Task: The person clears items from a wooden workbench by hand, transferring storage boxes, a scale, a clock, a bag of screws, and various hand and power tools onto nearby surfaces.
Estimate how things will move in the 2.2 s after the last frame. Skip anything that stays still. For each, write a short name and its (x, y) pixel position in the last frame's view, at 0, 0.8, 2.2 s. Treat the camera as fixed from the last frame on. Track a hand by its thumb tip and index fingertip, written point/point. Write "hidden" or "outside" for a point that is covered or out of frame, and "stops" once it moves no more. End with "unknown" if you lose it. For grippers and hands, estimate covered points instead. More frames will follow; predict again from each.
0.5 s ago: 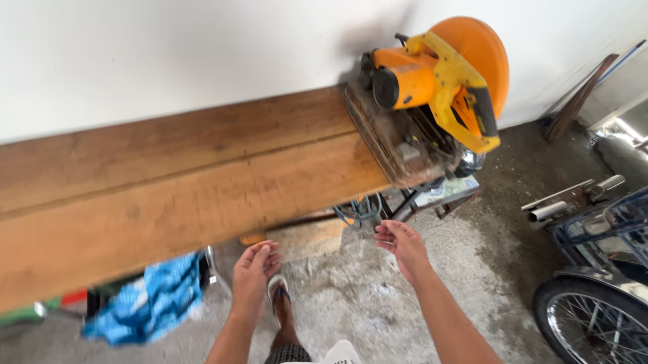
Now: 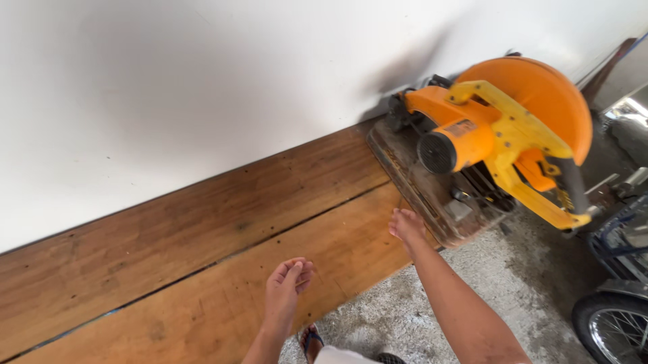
thin metal rod: hidden (407, 172) outside
left hand: (296, 263)/(303, 261) (291, 254)/(300, 253) outside
right hand: (395, 209)/(397, 211) (379, 186)/(378, 190) outside

